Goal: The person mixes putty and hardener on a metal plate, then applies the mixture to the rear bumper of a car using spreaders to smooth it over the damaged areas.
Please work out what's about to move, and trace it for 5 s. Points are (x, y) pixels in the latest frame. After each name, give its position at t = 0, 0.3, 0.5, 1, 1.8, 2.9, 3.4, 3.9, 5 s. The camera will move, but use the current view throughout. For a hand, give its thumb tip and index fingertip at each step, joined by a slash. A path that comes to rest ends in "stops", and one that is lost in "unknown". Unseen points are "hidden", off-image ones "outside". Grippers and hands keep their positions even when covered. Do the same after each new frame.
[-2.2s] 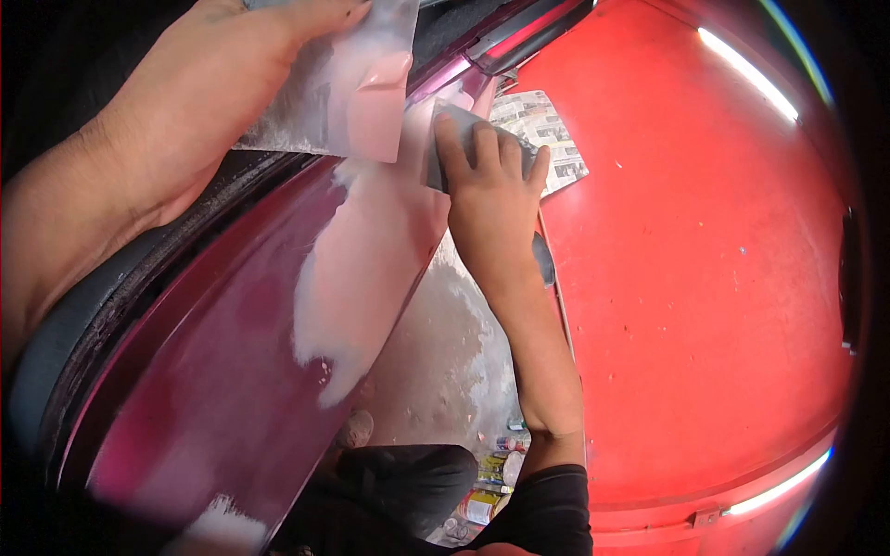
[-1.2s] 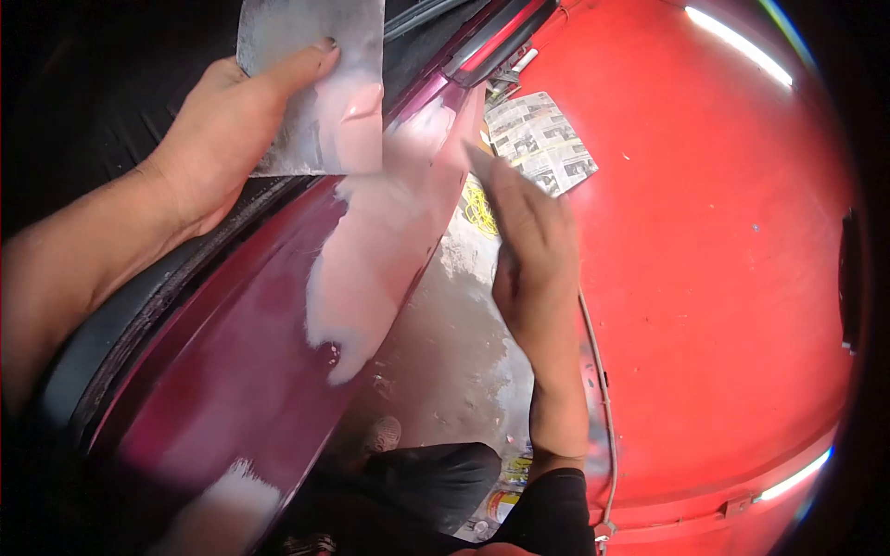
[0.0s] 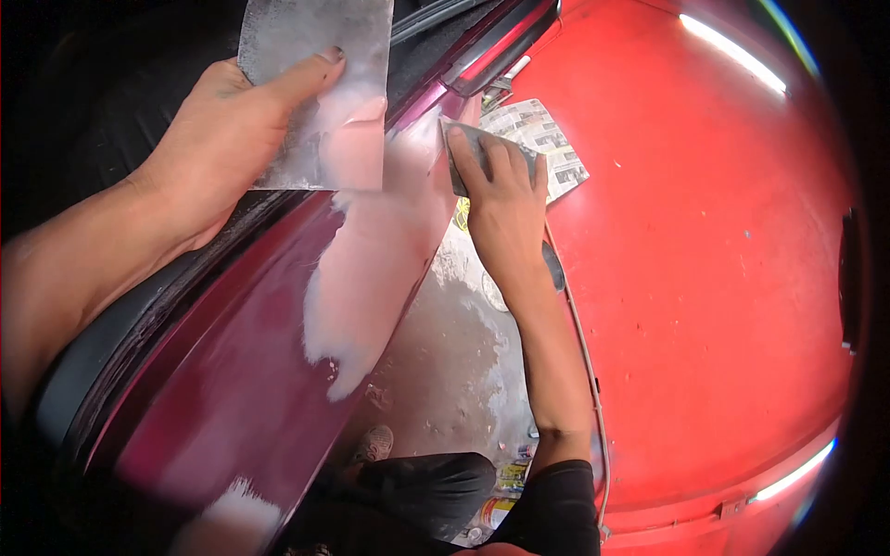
metal plate with pink putty: (317, 92) (319, 101) (319, 107) (322, 114) (323, 117) (325, 133) (301, 68) (305, 68) (312, 97)
dark metal spreader: (487, 160) (480, 158) (464, 171) (463, 170) (477, 155) (415, 229) (553, 319) (493, 245) (424, 214)
left hand: (346, 59)/(358, 91) (353, 57)/(357, 91) (350, 58)/(355, 92) (349, 64)/(353, 93) (351, 67)/(355, 100) (334, 68)/(329, 86) (316, 32)/(317, 52) (321, 37)/(326, 56) (331, 49)/(334, 73)
right hand: (482, 182)/(461, 133) (479, 177)/(451, 132) (460, 189)/(433, 146) (471, 194)/(439, 149) (475, 178)/(458, 129) (434, 258)/(396, 212) (555, 335)/(559, 298) (498, 270)/(500, 220) (432, 231)/(405, 187)

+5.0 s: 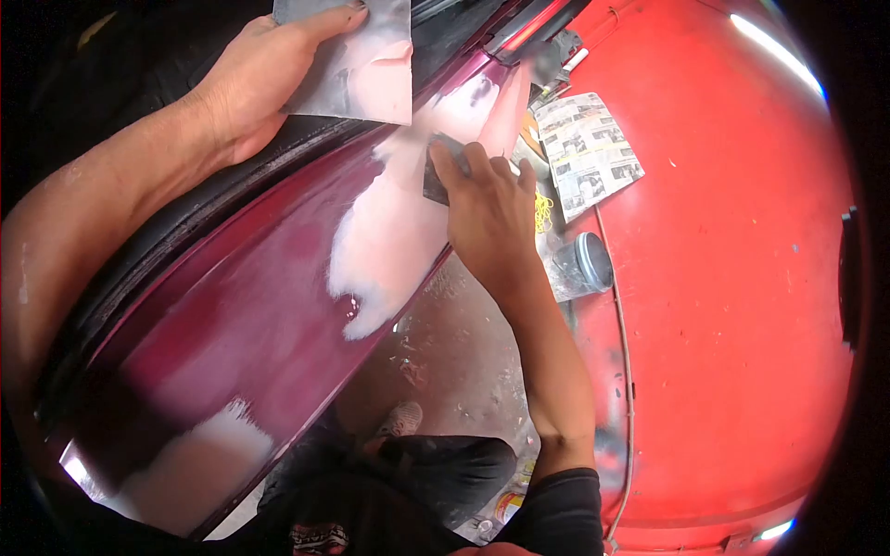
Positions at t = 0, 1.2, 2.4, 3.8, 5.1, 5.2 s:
metal plate with pink putty: (350, 53) (354, 52) (359, 33) (513, 292) (118, 67) (116, 66)
dark metal spreader: (462, 172) (489, 160) (523, 356) (540, 290) (516, 214) (515, 216)
left hand: (365, 10)/(371, 34) (374, 15)/(376, 38) (377, 10)/(369, 27) (524, 293)/(505, 283) (101, 49)/(122, 45) (103, 50)/(121, 47)
right hand: (470, 190)/(445, 146) (479, 171)/(467, 135) (527, 355)/(524, 346) (544, 308)/(549, 281) (499, 170)/(506, 111) (497, 173)/(506, 109)

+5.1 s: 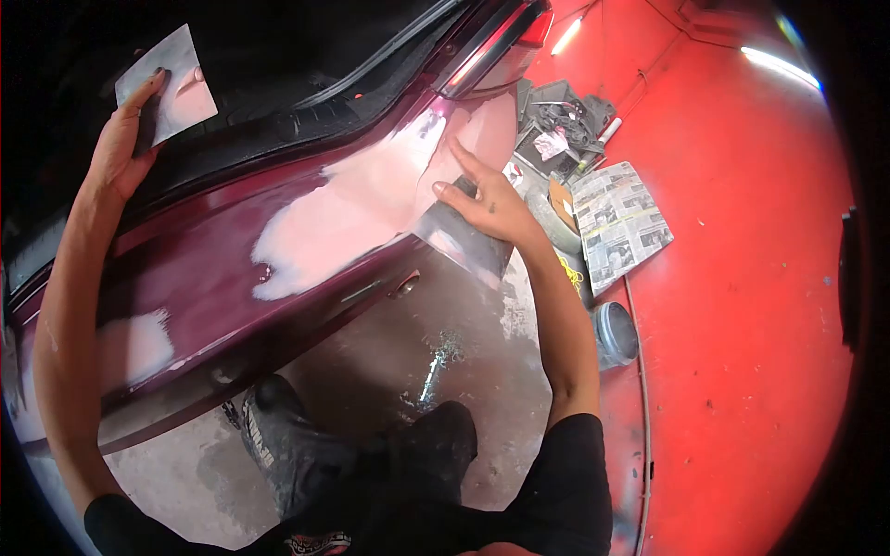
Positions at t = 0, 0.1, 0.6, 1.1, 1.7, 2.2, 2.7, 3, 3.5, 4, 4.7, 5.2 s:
metal plate with pink putty: (167, 89) (166, 88) (165, 91) (167, 92) (177, 105) (176, 110) (177, 112) (175, 110) (183, 120) (188, 132) stops
dark metal spreader: (466, 236) (464, 237) (491, 237) (532, 156) (457, 150) (456, 154) (459, 174) (464, 172) (482, 157) (443, 172) (455, 194) (469, 170)
left hand: (157, 75)/(171, 76) (158, 76)/(171, 77) (159, 73)/(172, 74) (160, 76)/(174, 79) (158, 81)/(175, 80) (153, 83)/(164, 78) (161, 73)/(169, 76) (156, 78)/(164, 80) (159, 85)/(164, 90) (177, 79)/(187, 76) (161, 76)/(174, 82) (172, 77)/(180, 74)
right hand: (440, 189)/(456, 141) (438, 192)/(455, 139) (466, 193)/(470, 167) (543, 177)/(535, 149) (468, 174)/(443, 138) (465, 183)/(438, 143) (475, 200)/(437, 166) (483, 197)/(442, 172) (504, 180)/(466, 153) (454, 195)/(426, 156) (469, 222)/(426, 194) (490, 189)/(461, 154)

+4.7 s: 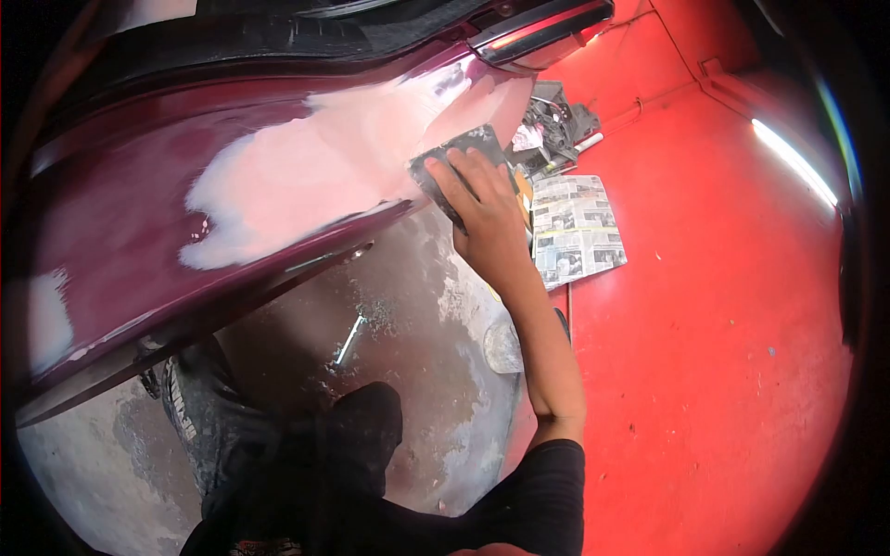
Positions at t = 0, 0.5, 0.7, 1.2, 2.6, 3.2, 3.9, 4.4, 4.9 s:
metal plate with pink putty: (146, 13) (150, 13) (152, 16) (159, 26) hidden outside outside (213, 32) (266, 69)
dark metal spreader: (462, 171) (489, 150) (458, 129) (451, 175) (337, 374) (336, 375) (436, 337) (409, 349) (480, 304)
right hand: (466, 207)/(430, 163) (503, 177)/(488, 128) (475, 159)/(460, 107) (451, 213)/(426, 164) (350, 375)/(347, 362) (350, 374)/(348, 366) (474, 355)/(462, 327) (431, 357)/(432, 339) (478, 326)/(500, 294)

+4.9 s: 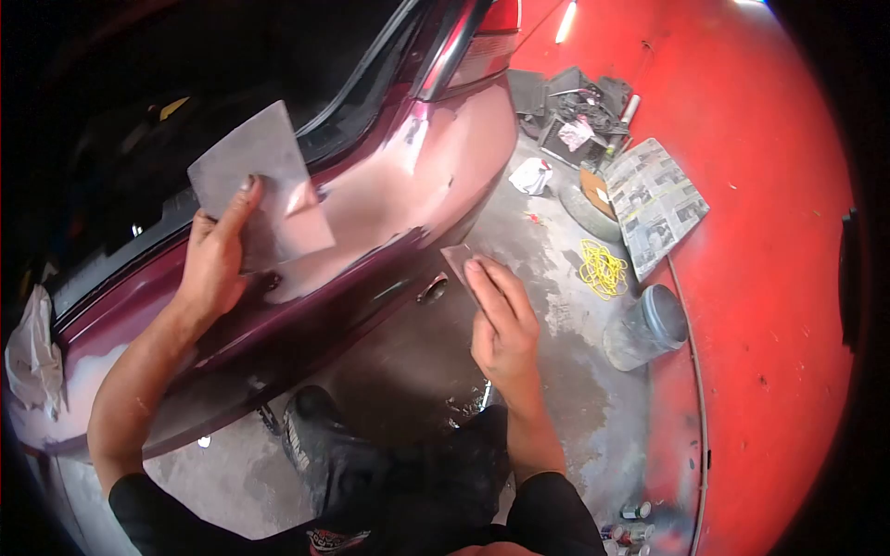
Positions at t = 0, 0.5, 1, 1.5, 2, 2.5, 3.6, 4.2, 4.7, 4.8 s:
metal plate with pink putty: (261, 189) (261, 179) (215, 118) (215, 123) (219, 126) stops
dark metal spreader: (469, 278) (375, 256) (468, 143) (467, 152) (456, 146) (459, 158) (471, 168) (463, 183) (462, 190) (476, 190)
left hand: (253, 182)/(267, 180) (251, 185)/(265, 190) (206, 109)/(213, 110) (204, 110)/(208, 113) (208, 110)/(215, 115) (201, 111)/(208, 111) stops
right hand: (482, 299)/(474, 264) (361, 302)/(337, 262) (492, 162)/(446, 152) (489, 167)/(446, 170) (481, 163)/(436, 158) (479, 177)/(441, 170) (489, 188)/(453, 186) (474, 209)/(444, 191) (479, 218)/(444, 203) (493, 214)/(458, 202)

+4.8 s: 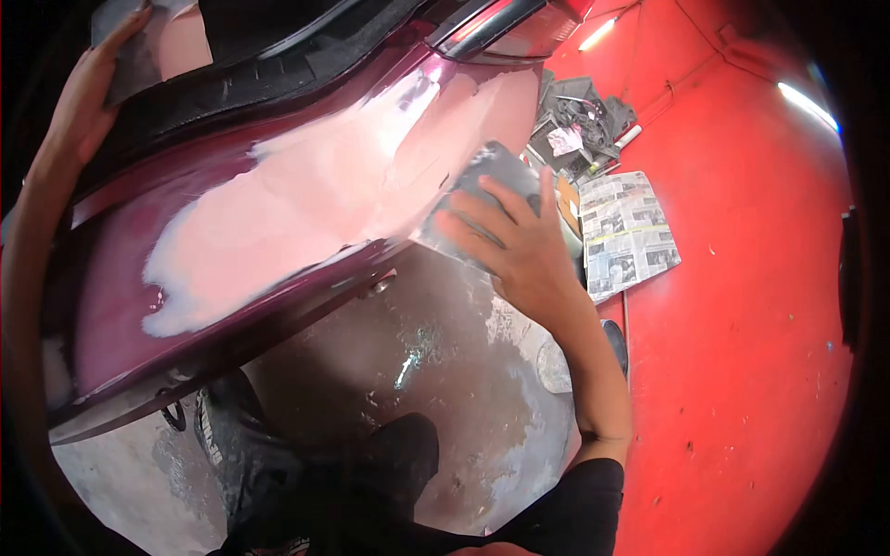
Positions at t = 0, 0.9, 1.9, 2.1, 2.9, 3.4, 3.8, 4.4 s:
dark metal spreader: (480, 206) (465, 148) (445, 189) (441, 190) (444, 181) (491, 222) (460, 265) (415, 271)
right hand: (492, 244)/(451, 217) (479, 184)/(437, 149) (454, 226)/(418, 187) (452, 236)/(414, 196) (470, 228)/(415, 185) (514, 256)/(472, 226) (470, 288)/(446, 238) (405, 299)/(377, 240)

